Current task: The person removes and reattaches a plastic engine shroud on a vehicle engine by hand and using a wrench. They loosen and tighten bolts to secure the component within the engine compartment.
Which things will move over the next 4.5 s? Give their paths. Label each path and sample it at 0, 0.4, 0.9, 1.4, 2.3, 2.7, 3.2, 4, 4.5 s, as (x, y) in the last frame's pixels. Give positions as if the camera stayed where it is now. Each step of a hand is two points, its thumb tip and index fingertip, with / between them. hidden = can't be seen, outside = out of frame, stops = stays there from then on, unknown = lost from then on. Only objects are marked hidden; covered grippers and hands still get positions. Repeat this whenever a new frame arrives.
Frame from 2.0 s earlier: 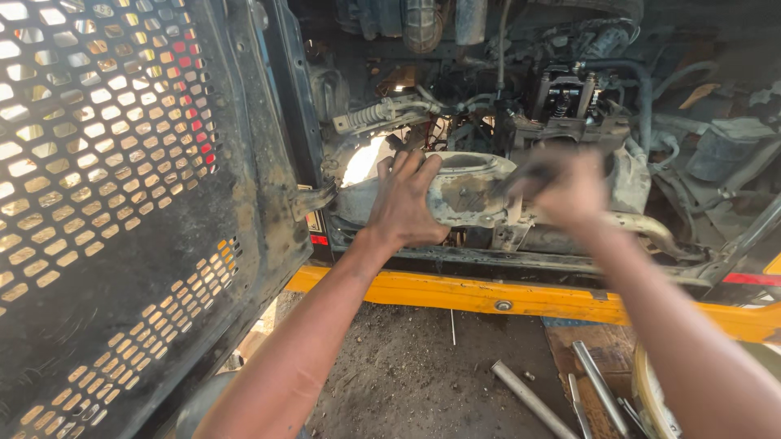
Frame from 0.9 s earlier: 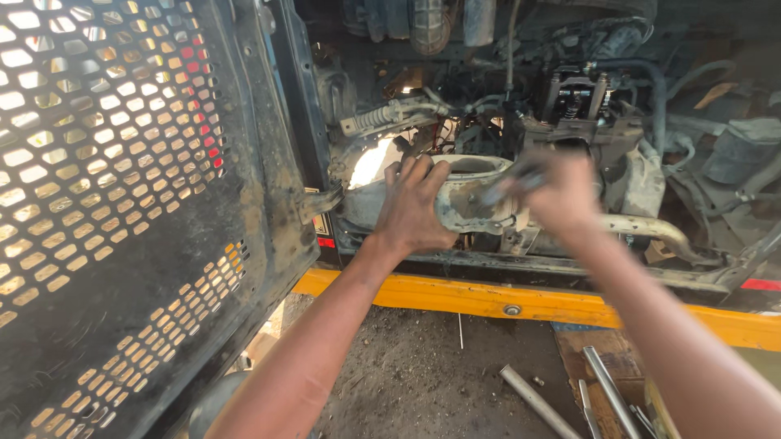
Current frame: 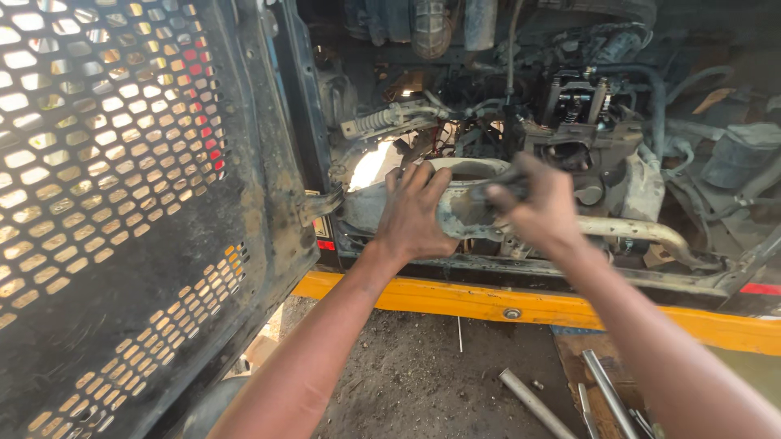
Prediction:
black-handled hand tool: (508, 190) (514, 181) (508, 190) (520, 185) (507, 207) (489, 221) (494, 206) (505, 201) (557, 227)
left hand: (443, 248)/(447, 178) (444, 251)/(447, 179) (442, 251)/(446, 178) (444, 251)/(444, 179) (447, 245)/(441, 178) (441, 242)/(437, 182) (434, 241)/(439, 179) (431, 252)/(435, 176) (428, 259)/(428, 199)
right hand: (495, 187)/(505, 184) (502, 181)/(511, 184) (494, 193)/(502, 189) (497, 188)/(505, 183) (504, 208)/(506, 203) (483, 227)/(483, 215) (492, 204)/(487, 197) (480, 209)/(483, 201) (549, 239)/(550, 235)

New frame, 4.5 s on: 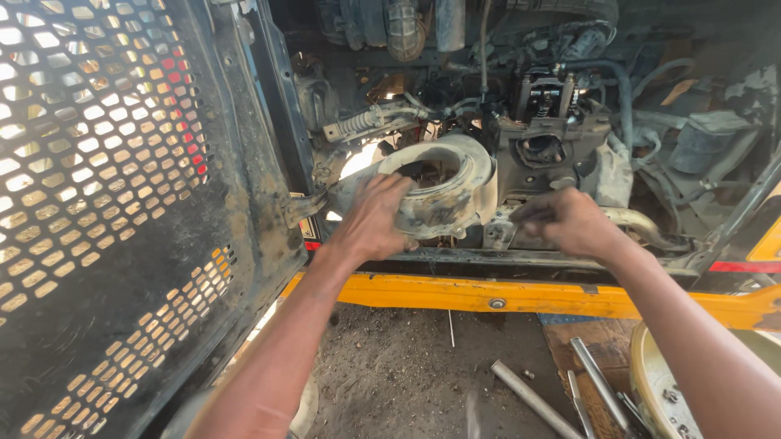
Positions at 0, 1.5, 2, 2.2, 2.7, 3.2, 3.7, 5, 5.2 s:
grey plastic engine shroud: (430, 193) (437, 146) (434, 141) (438, 146) (448, 135) (466, 137) (457, 137) (440, 183) (433, 184)
black-handled hand tool: (532, 215) (476, 194) (552, 187) (544, 187) (539, 188) (538, 187) (535, 186) (536, 180) (536, 179)
left hand: (410, 251)/(408, 193) (399, 128)/(401, 148) (390, 135)/(392, 148) (395, 142)/(398, 155) (388, 142)/(399, 152) (402, 159)/(411, 159) (403, 161)/(407, 170) (406, 197)/(406, 203) (400, 192)/(401, 197)
right hand: (525, 226)/(526, 223) (452, 196)/(461, 201) (532, 187)/(545, 184) (523, 185)/(540, 182) (518, 190)/(546, 194) (517, 191)/(544, 194) (517, 190)/(547, 191) (519, 187)/(546, 191) (519, 184)/(542, 188)

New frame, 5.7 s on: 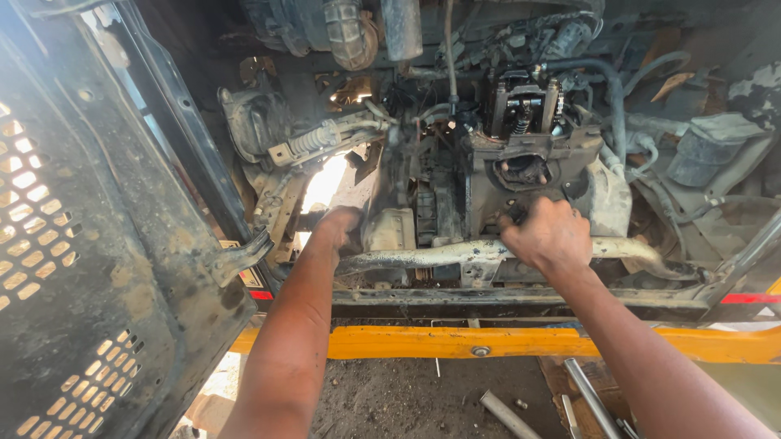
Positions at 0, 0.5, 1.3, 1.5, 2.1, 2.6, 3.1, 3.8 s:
grey plastic engine shroud: (390, 205) (431, 194) (432, 190) (436, 188) (442, 186) (438, 189) (446, 177) (444, 174)
black-handled hand tool: (517, 212) (516, 211) (517, 215) (514, 213) (518, 213) (514, 213) (331, 203) (332, 213)
left hand: (361, 214)/(369, 221) (388, 207)/(393, 212) (391, 205)/(383, 204) (400, 205)/(385, 201) (403, 198)/(396, 200) (419, 224)/(415, 215) (407, 233)/(409, 203) (382, 222)/(388, 201)
right hand: (500, 221)/(535, 223) (500, 221)/(526, 220) (502, 224)/(530, 222) (500, 224)/(532, 222) (504, 220)/(530, 222) (501, 224)/(527, 224) (323, 222)/(351, 218) (346, 222)/(348, 219)

